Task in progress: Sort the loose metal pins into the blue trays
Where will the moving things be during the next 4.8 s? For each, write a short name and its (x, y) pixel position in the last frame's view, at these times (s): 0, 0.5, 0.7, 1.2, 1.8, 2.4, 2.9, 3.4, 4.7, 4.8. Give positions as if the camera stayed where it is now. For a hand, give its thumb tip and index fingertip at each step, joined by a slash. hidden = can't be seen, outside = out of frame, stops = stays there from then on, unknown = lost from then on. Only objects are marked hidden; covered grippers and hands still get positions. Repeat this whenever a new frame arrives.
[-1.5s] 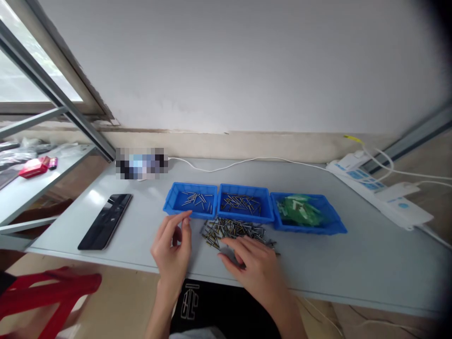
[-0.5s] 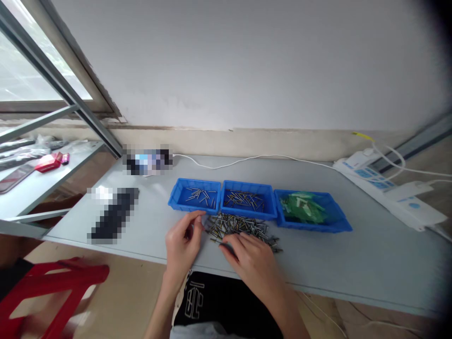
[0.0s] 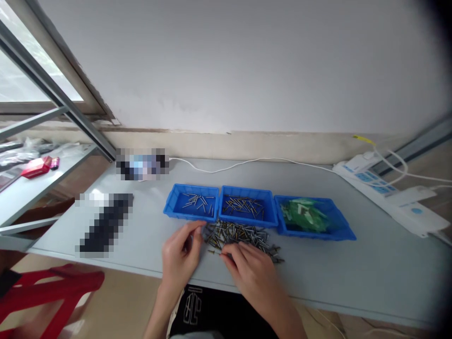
small metal pin: (215, 252) (239, 243) (237, 244) (235, 242) (239, 242) (238, 242) (236, 243) (239, 242) hidden hidden
left hand: (197, 229)/(204, 225) (241, 245)/(240, 240) (237, 245)/(237, 247) (233, 244)/(237, 246) (231, 243)/(237, 242) (232, 244)/(239, 242) (234, 244)/(238, 243) (233, 245)/(237, 245) (201, 230)/(206, 233) (202, 230)/(207, 233)
right hand: (226, 251)/(226, 260) (246, 246)/(242, 251) (243, 249)/(239, 249) (243, 246)/(235, 239) (241, 246)/(236, 238) (241, 247)/(236, 238) (241, 248)/(237, 239) (240, 247)/(236, 238) (225, 246)/(223, 241) (224, 247)/(221, 245)

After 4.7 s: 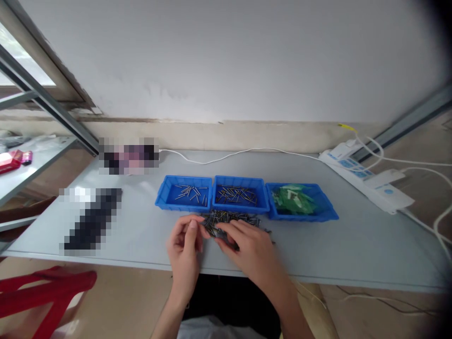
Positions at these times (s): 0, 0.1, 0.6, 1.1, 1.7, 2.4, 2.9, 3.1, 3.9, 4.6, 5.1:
small metal pin: hidden hidden (219, 226) (229, 229) (228, 229) (230, 230) (230, 223) (248, 194) hidden hidden hidden
small metal pin: hidden hidden hidden hidden hidden hidden hidden hidden (213, 233) (229, 230) (227, 233)
left hand: (195, 219)/(201, 222) (196, 219)/(202, 222) (202, 218)/(208, 221) (227, 231)/(231, 230) (223, 231)/(229, 228) (223, 231)/(230, 231) (218, 225)/(220, 216) (208, 220)/(212, 218) (201, 220)/(207, 219) (226, 232)/(230, 234) (225, 233)/(227, 233)
right hand: (220, 233)/(217, 230) (218, 235)/(216, 234) (228, 226)/(225, 231) (233, 232)/(231, 230) (229, 233)/(226, 222) (230, 233)/(225, 224) (237, 225)/(231, 222) (254, 200)/(250, 191) (219, 234)/(215, 238) (235, 232)/(229, 233) (234, 238)/(228, 229)

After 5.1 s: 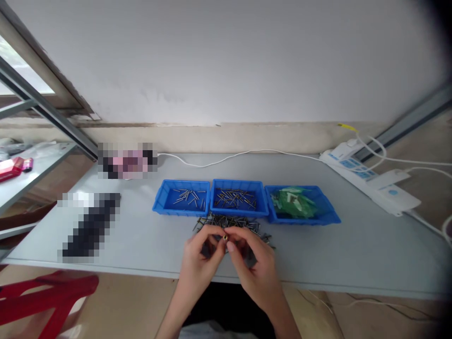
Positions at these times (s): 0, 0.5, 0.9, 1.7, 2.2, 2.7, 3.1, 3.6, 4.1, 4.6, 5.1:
small metal pin: (225, 238) (228, 236) (228, 236) (227, 237) (227, 237) (227, 236) (227, 235) (247, 195) hidden hidden hidden
small metal pin: hidden hidden hidden hidden hidden hidden hidden hidden (209, 240) (225, 232) (231, 236)
left hand: (223, 238)/(225, 239) (224, 239)/(227, 239) (224, 238)/(227, 238) (223, 239)/(227, 239) (223, 239)/(227, 238) (223, 238)/(227, 237) (222, 238)/(226, 236) (213, 229)/(216, 227) (196, 226)/(200, 227) (212, 229)/(217, 230) (227, 238)/(228, 241)
right hand: (232, 244)/(226, 235) (229, 240)/(224, 234) (229, 240)/(223, 233) (229, 241)/(223, 233) (229, 241)/(222, 233) (230, 241)/(222, 233) (229, 239)/(224, 231) (252, 200)/(249, 190) (212, 242)/(211, 248) (231, 233)/(228, 236) (236, 238)/(236, 237)

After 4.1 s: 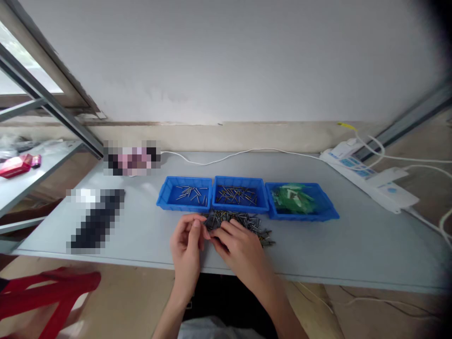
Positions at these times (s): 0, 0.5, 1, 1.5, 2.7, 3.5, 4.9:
small metal pin: (210, 234) (226, 225) (232, 230) (226, 227) (226, 230) (246, 197) hidden
left hand: (198, 220)/(202, 221) (214, 223)/(218, 224) (228, 232)/(229, 235) (224, 230)/(225, 226) (223, 229)/(227, 230) (216, 223)/(223, 226) (222, 226)/(226, 225)
right hand: (214, 237)/(213, 242) (232, 227)/(230, 230) (237, 232)/(237, 231) (230, 230)/(227, 233) (233, 230)/(225, 222) (249, 201)/(246, 195) (231, 227)/(230, 229)

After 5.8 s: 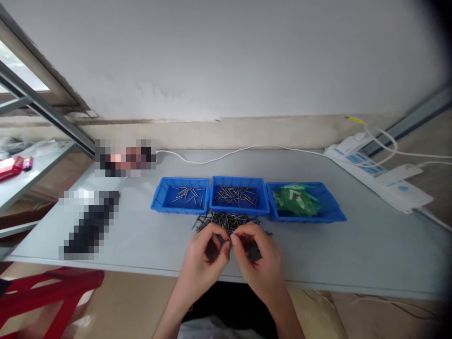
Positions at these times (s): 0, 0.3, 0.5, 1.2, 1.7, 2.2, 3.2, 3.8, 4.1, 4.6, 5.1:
small metal pin: (230, 237) (221, 238) (219, 238) (225, 233) (226, 235) stops
left hand: (229, 240)/(228, 245) (215, 229)/(216, 240) (213, 229)/(215, 237) (221, 235)/(224, 236) (225, 237)/(232, 235) (225, 238)/(236, 232) (223, 237)/(235, 233) (224, 237)/(234, 232) (224, 237)/(235, 233) (226, 236)/(233, 240) (227, 236)/(234, 233)
right hand: (236, 236)/(235, 240) (228, 241)/(229, 250) (225, 241)/(222, 249) (232, 236)/(224, 231) (235, 237)/(225, 228) (232, 240)/(224, 226) (230, 240)/(223, 226) (229, 240)/(222, 225) (230, 238)/(224, 229) (232, 237)/(224, 233) (233, 238)/(228, 237)

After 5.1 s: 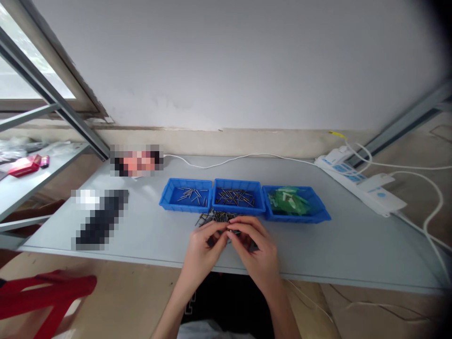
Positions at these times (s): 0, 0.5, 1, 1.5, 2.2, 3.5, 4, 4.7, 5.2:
small metal pin: (229, 230) (229, 230) (231, 231) (244, 195) hidden hidden hidden hidden hidden
left hand: (227, 232)/(234, 229) (228, 232)/(236, 231) (228, 233)/(236, 230) (208, 221)/(214, 219) (213, 221)/(220, 222) (229, 231)/(234, 237) (227, 232)/(234, 230) (229, 233)/(238, 233) (226, 232)/(233, 229)
right hand: (233, 232)/(228, 231) (232, 231)/(231, 232) (232, 231)/(232, 233) (247, 200)/(246, 198) (239, 223)/(236, 230) (231, 229)/(227, 229) (232, 233)/(228, 233) stops

